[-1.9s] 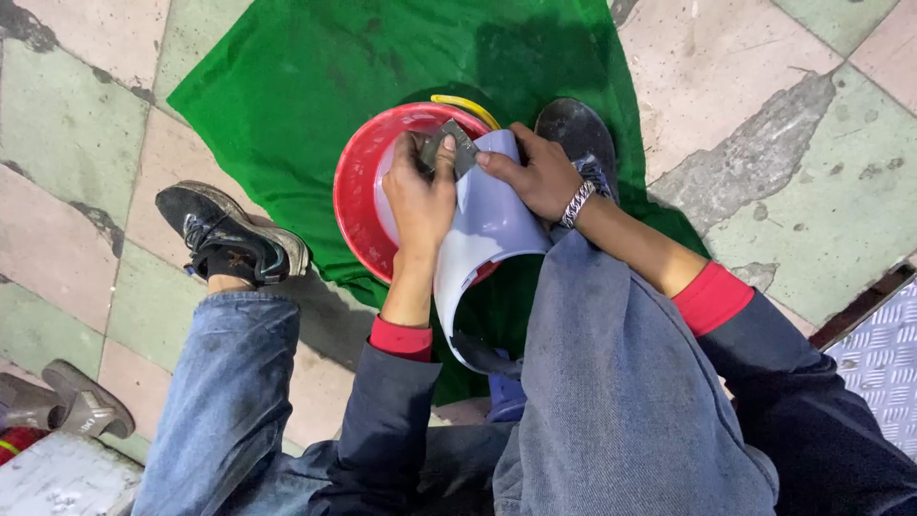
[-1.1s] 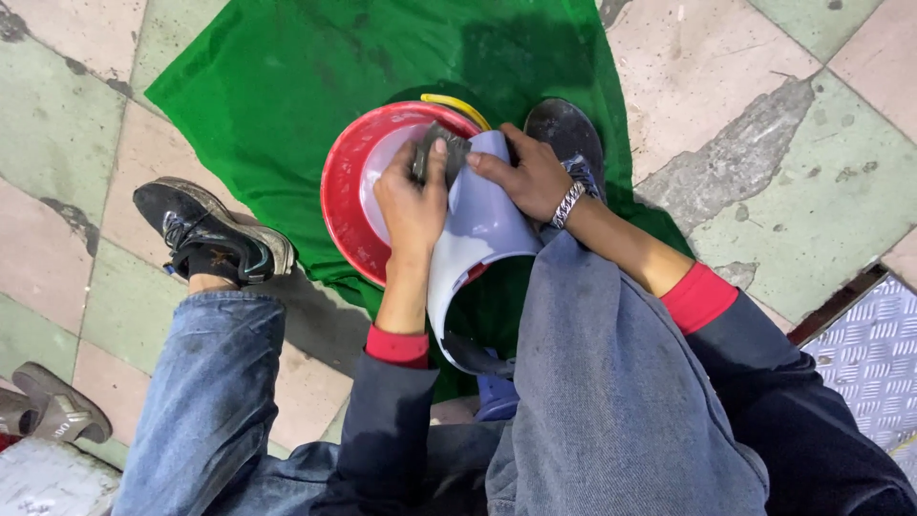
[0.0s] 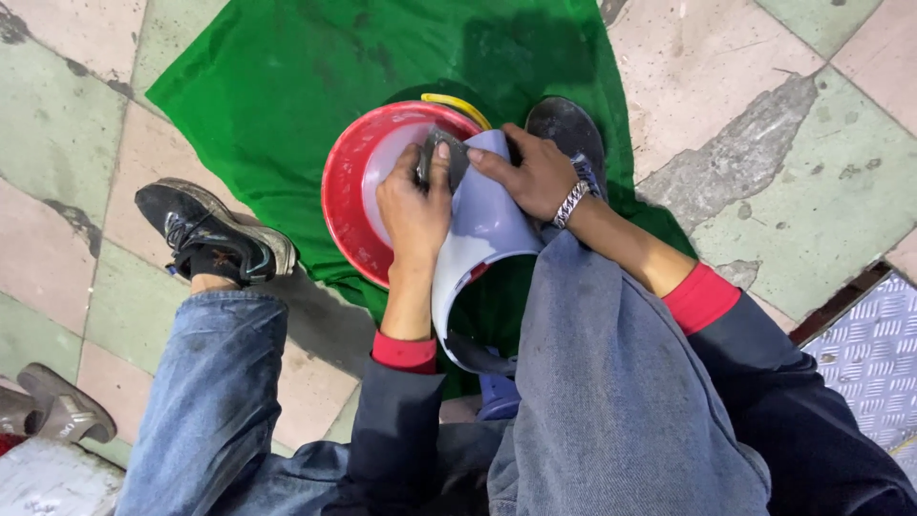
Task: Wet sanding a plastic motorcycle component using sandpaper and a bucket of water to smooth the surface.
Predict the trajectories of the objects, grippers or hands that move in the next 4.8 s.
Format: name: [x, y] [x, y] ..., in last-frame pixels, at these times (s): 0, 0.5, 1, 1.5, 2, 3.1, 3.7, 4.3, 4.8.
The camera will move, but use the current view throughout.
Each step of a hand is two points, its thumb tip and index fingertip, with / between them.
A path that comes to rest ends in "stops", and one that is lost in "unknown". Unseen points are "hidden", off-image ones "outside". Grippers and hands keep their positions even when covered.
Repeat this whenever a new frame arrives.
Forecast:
grey-blue plastic motorcycle cowl: [483, 225] [475, 255] [478, 234] [484, 224] [486, 223] [484, 227] [480, 236] [477, 225] [432, 198]
dark folded sandpaper: [443, 158] [448, 172] [446, 167] [439, 174] [447, 185] [447, 178] [454, 171] [449, 155] [386, 95]
left hand: [445, 146]/[433, 160] [443, 166]/[431, 167] [446, 154]/[436, 172] [444, 152]/[436, 175] [445, 170]/[439, 193] [447, 162]/[432, 178] [464, 161]/[440, 175] [445, 140]/[436, 157] [367, 85]/[370, 86]
right hand: [482, 155]/[500, 153] [468, 219]/[459, 107] [508, 277]/[474, 142] [504, 267]/[487, 135] [510, 266]/[491, 134] [509, 270]/[494, 134] [508, 269]/[493, 134] [506, 261]/[486, 116] [494, 231]/[407, 57]

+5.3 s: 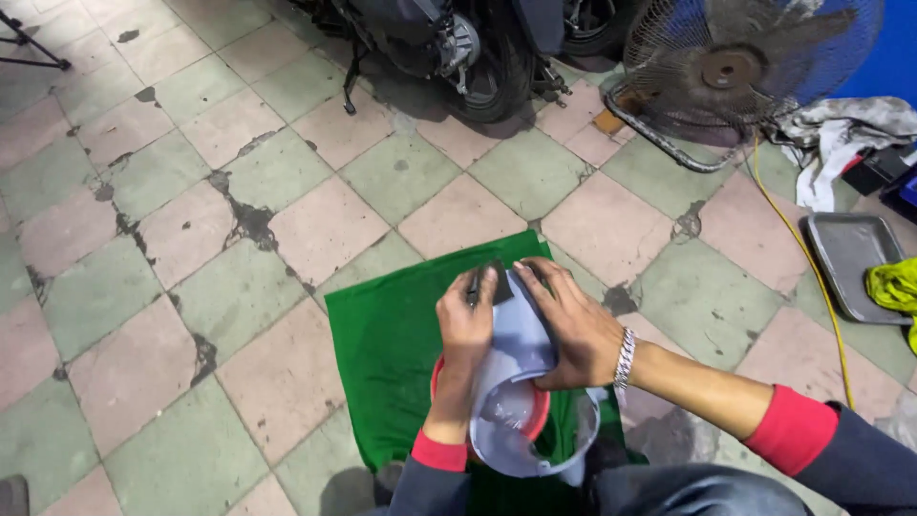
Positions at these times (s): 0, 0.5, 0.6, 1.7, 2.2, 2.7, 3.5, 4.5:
grey-blue plastic motorcycle cowl: [516, 358] [508, 344] [507, 347] [527, 266] [646, 303] [762, 464] outside outside
dark folded sandpaper: [489, 284] [485, 287] [486, 280] [526, 298] [640, 347] [687, 423] outside hidden
left hand: [491, 268]/[489, 274] [494, 281]/[486, 258] [489, 271]/[489, 266] [578, 313]/[528, 253] [672, 352]/[655, 334] [759, 508]/[735, 453] outside outside
right hand: [534, 378]/[517, 264] [524, 382]/[510, 267] [507, 382]/[508, 273] [538, 348]/[563, 358] [607, 378]/[617, 377] [657, 461]/[668, 460] outside outside

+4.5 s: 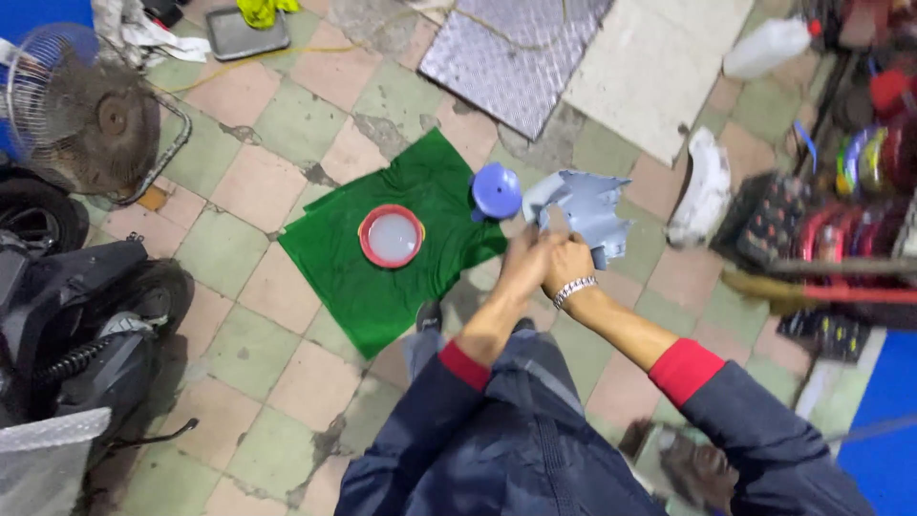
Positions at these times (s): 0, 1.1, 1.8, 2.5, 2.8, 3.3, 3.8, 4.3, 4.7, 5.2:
grey-blue plastic motorcycle cowl: [583, 211] [544, 131] [442, 239] [555, 308] [578, 296] [560, 306] [556, 313] [523, 329] [527, 328] [523, 320]
dark folded sandpaper: hidden hidden [474, 314] [492, 391] [519, 375] hidden hidden hidden [464, 408] [492, 354]
left hand: [566, 232]/[552, 225] [535, 190]/[544, 196] [483, 293]/[457, 306] [487, 390]/[475, 399] [531, 382]/[506, 381] [530, 348]/[533, 348] [478, 332]/[477, 338] [464, 372]/[463, 362] [466, 401]/[453, 428] [486, 337]/[480, 345]
right hand: [537, 256]/[540, 256] [524, 217]/[520, 207] [496, 286]/[497, 271] [514, 298]/[517, 285] [512, 300]/[521, 292] [505, 324]/[502, 315] [477, 338]/[465, 304] [467, 336]/[459, 308] [513, 339]/[457, 296] [520, 342]/[461, 298]

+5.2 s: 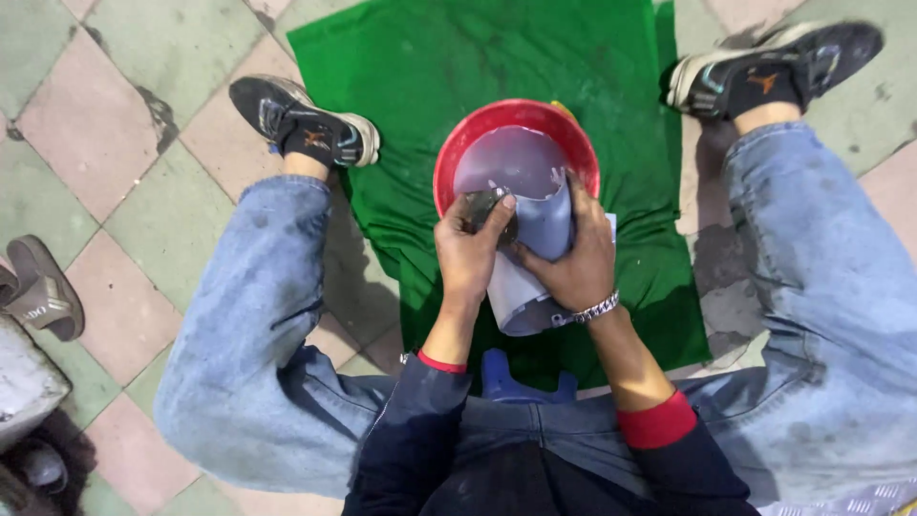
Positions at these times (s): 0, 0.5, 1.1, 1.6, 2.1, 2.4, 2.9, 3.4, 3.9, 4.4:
grey-blue plastic motorcycle cowl: [536, 251] [533, 243] [530, 250] [531, 237] [534, 224] [533, 227] stops
left hand: [513, 203]/[498, 195] [505, 218]/[489, 209] [522, 225]/[497, 213] [510, 204]/[490, 191] [508, 204]/[501, 208] [504, 197]/[500, 205] [502, 195]/[496, 201] [502, 191]/[496, 199] [503, 195]/[498, 203] [506, 197]/[499, 208]
right hand: [505, 247]/[567, 168] [505, 254]/[553, 176] [505, 260]/[554, 181] [516, 247]/[558, 181] [516, 234]/[563, 171] [514, 232]/[562, 174] [531, 229]/[558, 181] stops

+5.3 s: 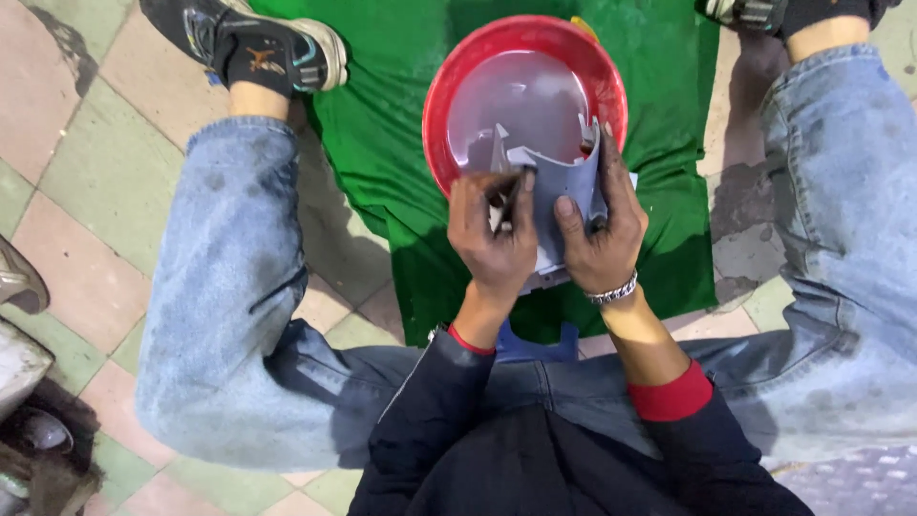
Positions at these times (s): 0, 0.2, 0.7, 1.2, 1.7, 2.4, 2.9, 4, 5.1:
grey-blue plastic motorcycle cowl: [556, 204] [552, 208] [549, 200] [545, 202] [543, 218] [538, 220] [535, 217] [535, 220] [536, 211]
dark folded sandpaper: [509, 193] [499, 187] [495, 195] [491, 198] [490, 177] [494, 179] [486, 178] [485, 187] [486, 191]
left hand: [533, 169]/[522, 184] [526, 164]/[510, 178] [519, 165]/[507, 186] [515, 171]/[502, 186] [528, 172]/[517, 145] [537, 178]/[521, 164] [531, 175]/[515, 162] [518, 173]/[508, 163] [504, 168]/[489, 174]

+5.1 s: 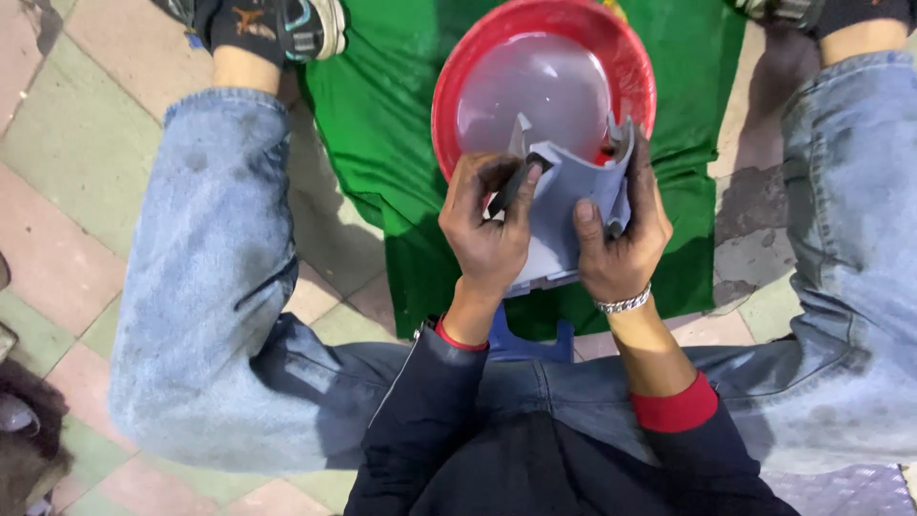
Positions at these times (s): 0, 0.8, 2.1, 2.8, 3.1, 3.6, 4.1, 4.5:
grey-blue plastic motorcycle cowl: [562, 209] [568, 199] [573, 198] [571, 196] [575, 196] [577, 199] [572, 198] [569, 212]
left hand: [537, 160]/[521, 166] [533, 154]/[522, 163] [538, 160]/[527, 172] [534, 160]/[520, 172] [543, 158]/[529, 168] [544, 170]/[533, 181] [540, 153]/[521, 156] [552, 172]/[517, 149]
right hand: [572, 200]/[634, 133] [574, 191]/[632, 131] [577, 195]/[638, 136] [572, 196]/[634, 133] [579, 197]/[639, 135] [579, 199]/[640, 139] [591, 198]/[647, 137] [586, 205]/[643, 148]

